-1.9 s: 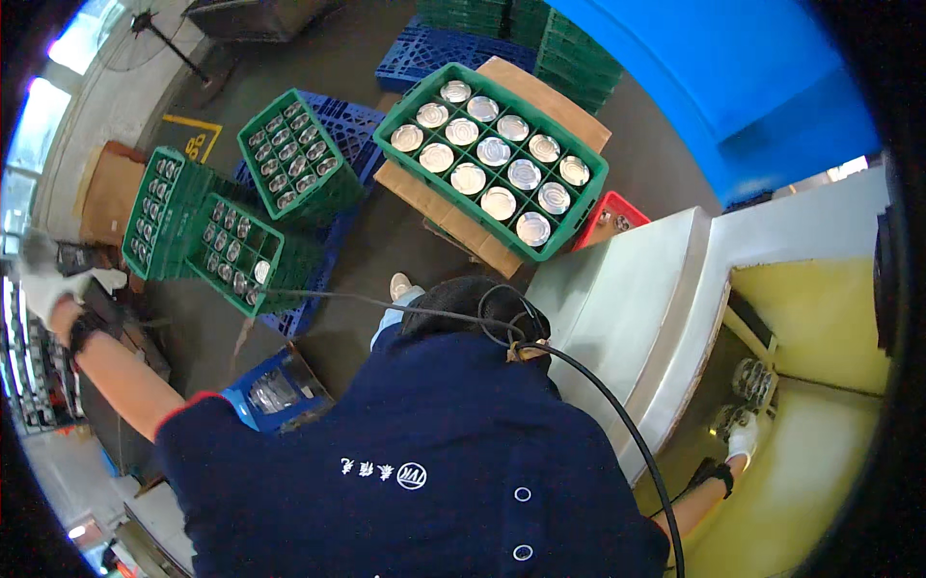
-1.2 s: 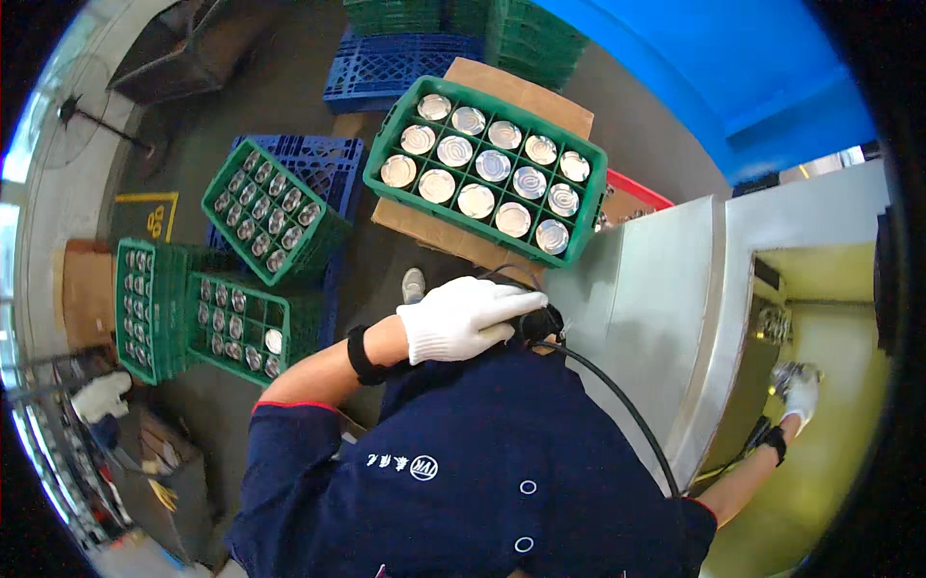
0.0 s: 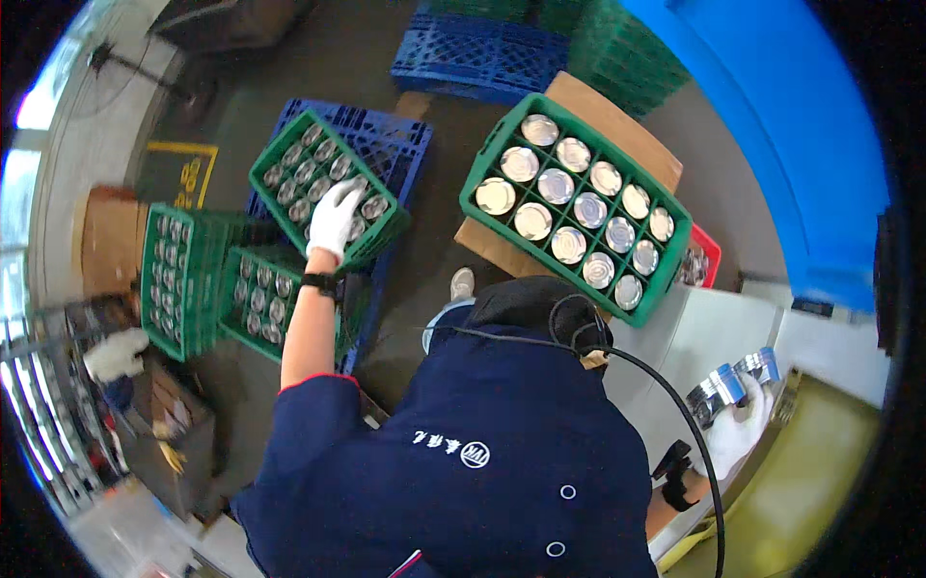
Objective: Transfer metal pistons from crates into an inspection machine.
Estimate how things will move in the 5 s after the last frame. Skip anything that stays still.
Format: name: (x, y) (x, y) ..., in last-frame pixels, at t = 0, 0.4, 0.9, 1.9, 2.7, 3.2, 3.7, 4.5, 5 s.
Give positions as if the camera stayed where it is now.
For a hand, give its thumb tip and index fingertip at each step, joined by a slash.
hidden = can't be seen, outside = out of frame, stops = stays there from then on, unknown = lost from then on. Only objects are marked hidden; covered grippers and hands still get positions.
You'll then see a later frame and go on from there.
silver metal piston: (715, 394) (707, 359) (688, 371) (669, 308) (311, 333) (319, 319) stops
silver metal piston: (757, 367) (743, 335) (737, 352) (692, 262) (430, 350) (355, 354) (285, 357) (282, 313) (312, 353)
left hand: (360, 194)/(360, 187) (501, 212)/(508, 197) (461, 363)/(463, 364) (656, 360)/(667, 263) (332, 325)/(310, 325) (340, 311)/(319, 310) (315, 356)/(325, 312) (310, 308)/(291, 308) (329, 349)/(334, 336)
right hand: (730, 398)/(745, 381) (719, 358)/(731, 335) (694, 371)/(710, 353) (671, 290)/(675, 260) (471, 331)/(470, 317) (397, 344)/(400, 334) (329, 361)/(324, 355) (471, 401)/(473, 379) (699, 432)/(713, 418)

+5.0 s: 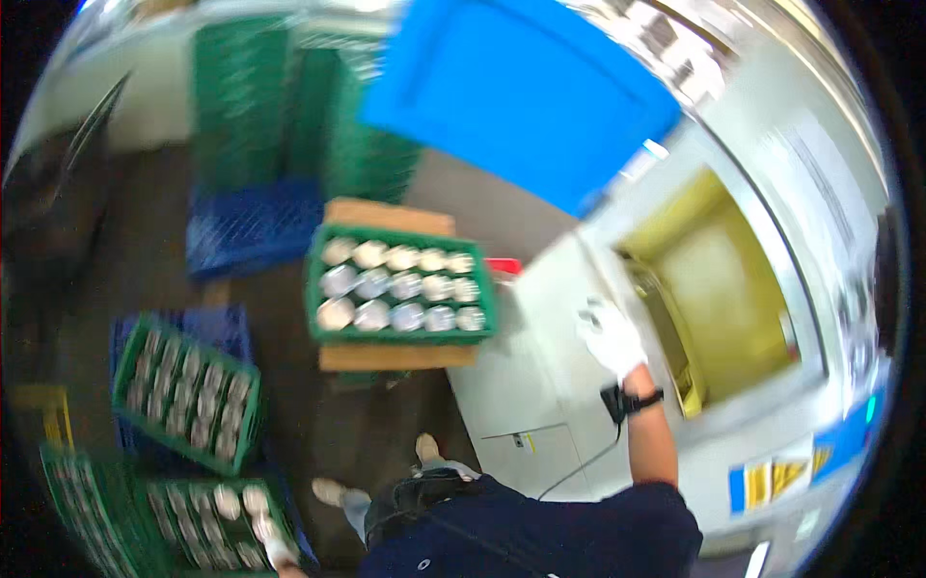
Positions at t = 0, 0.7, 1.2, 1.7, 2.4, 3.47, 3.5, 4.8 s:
silver metal piston: (265, 526) (221, 492) stops
silver metal piston: hidden hidden hidden (674, 334) (230, 528) stops
silver metal piston: hidden hidden hidden (680, 295) (206, 533) (201, 534) (197, 538) (181, 548)
left hand: (277, 520)/(274, 507) (342, 554)/(333, 555) outside (262, 510)/(250, 491) (224, 546)/(214, 532) (219, 526)/(207, 514) (215, 529)/(200, 517) (188, 540)/(185, 541)
right hand: (580, 330)/(582, 318) (504, 235)/(503, 228) (571, 213)/(572, 208) (679, 277)/(668, 273) (222, 518)/(222, 513) (215, 506)/(223, 512) (212, 511)/(219, 518) (294, 497)/(290, 497)

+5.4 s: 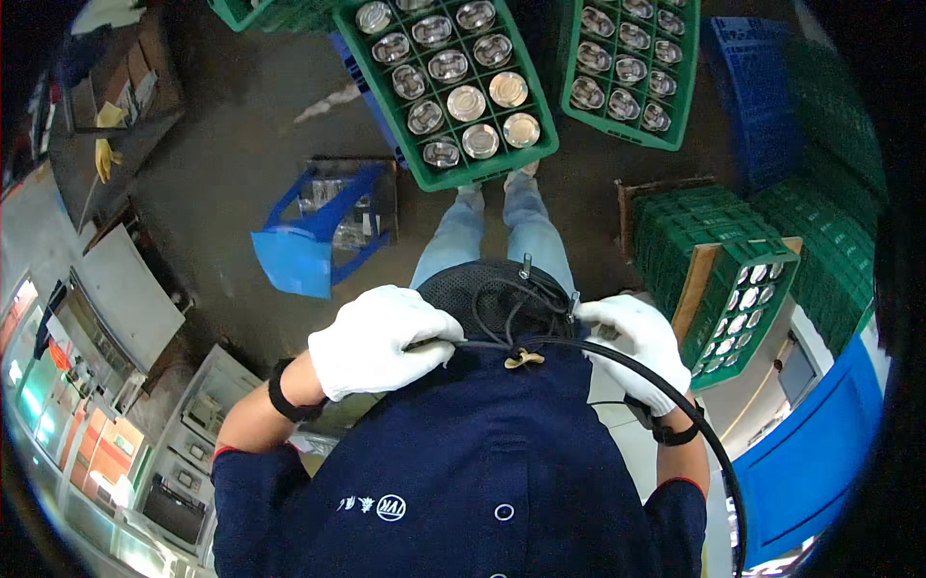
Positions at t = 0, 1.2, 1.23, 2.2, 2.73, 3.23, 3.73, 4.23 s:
left hand: (447, 360)/(455, 348) (445, 407)/(443, 399) (446, 411)/(445, 402) (453, 384)/(454, 380) (519, 382)/(499, 382) (481, 396)/(489, 357) (472, 408)/(488, 390) (440, 371)/(456, 343)
right hand: (587, 347)/(583, 317) (537, 380)/(528, 360) (537, 374)/(528, 355) (591, 311)/(602, 314) (569, 303)/(579, 290) (560, 307)/(556, 301) (530, 324)/(556, 315) (546, 321)/(567, 310)

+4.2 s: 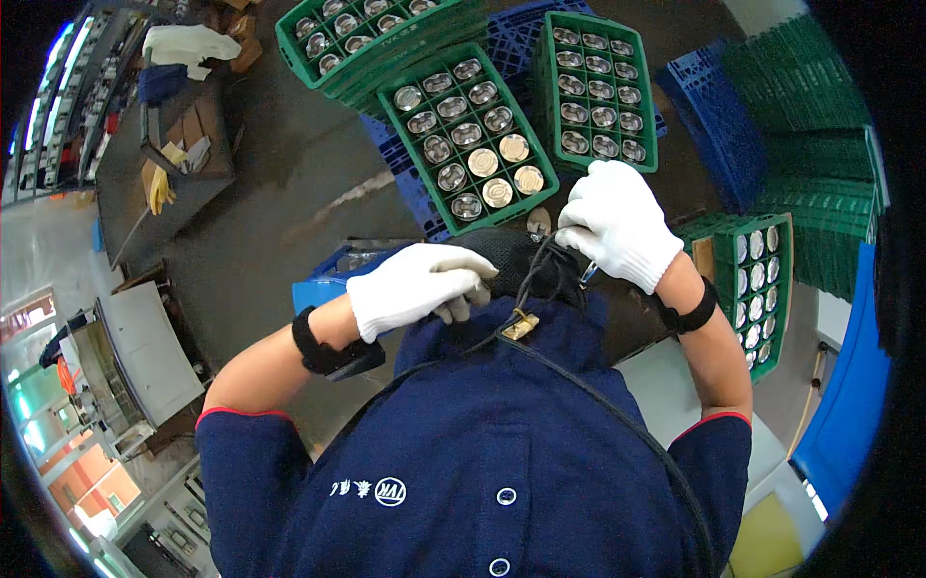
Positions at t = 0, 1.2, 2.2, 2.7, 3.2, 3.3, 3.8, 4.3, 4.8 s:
left hand: (483, 279)/(494, 277) (543, 311)/(511, 319) (483, 284)/(481, 280) (408, 218)/(420, 213) (541, 241)/(550, 239) (554, 249)/(561, 247) (551, 261)/(556, 253) (555, 261)/(560, 253) (565, 268)/(563, 258)
right hand: (563, 239)/(577, 229) (550, 236)/(544, 235) (579, 271)/(583, 261) (578, 253)/(581, 247) (606, 252)/(601, 236) (610, 270)/(605, 261) (577, 287)/(574, 274) (570, 280)/(574, 266) (571, 289)/(592, 265)

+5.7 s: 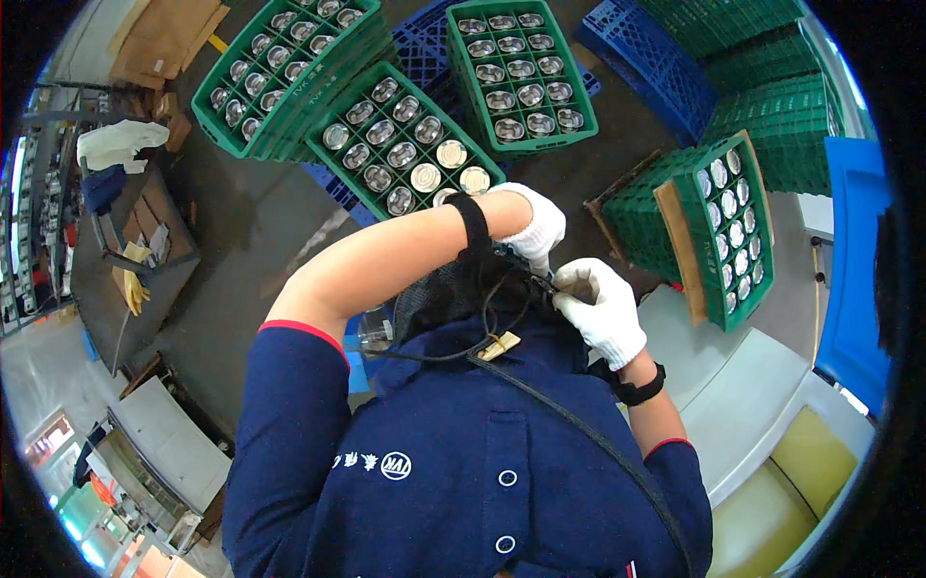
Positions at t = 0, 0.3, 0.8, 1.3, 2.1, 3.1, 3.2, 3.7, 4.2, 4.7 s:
left hand: (531, 273)/(525, 257) (536, 269)/(533, 255) (535, 275)/(536, 261) (538, 282)/(541, 262) (526, 284)/(527, 268) (524, 265)/(531, 253) (522, 263)/(528, 251) (525, 259)/(530, 250) (581, 251)/(578, 241) (594, 251)/(595, 245)
right hand: (557, 299)/(560, 279) (563, 292)/(569, 270) (558, 292)/(557, 281) (538, 272)/(559, 258) (549, 288)/(551, 278) (549, 292)/(554, 290) (554, 296)/(543, 279) (558, 294)/(561, 293) (603, 281)/(612, 268) (621, 279)/(615, 268)

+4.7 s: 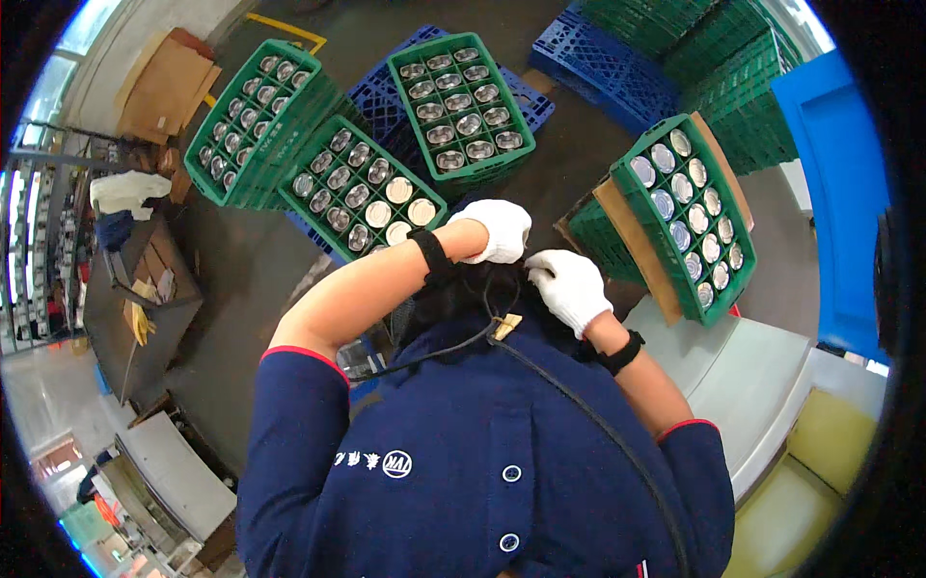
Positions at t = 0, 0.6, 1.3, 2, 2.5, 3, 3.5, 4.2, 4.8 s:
left hand: (503, 253)/(510, 248) (499, 262)/(509, 254) (517, 293)/(516, 285) (465, 269)/(467, 255) (446, 284)/(442, 271) (464, 284)/(463, 272) (489, 260)/(490, 254) (484, 260)/(479, 257) (488, 261)/(488, 256)
right hand: (532, 274)/(528, 266) (515, 279)/(531, 272) (522, 276)/(529, 274) (523, 286)/(523, 269) (513, 269)/(509, 262) (514, 263)/(515, 259) (509, 260)/(510, 257) (501, 265)/(500, 258) (517, 283)/(510, 264)

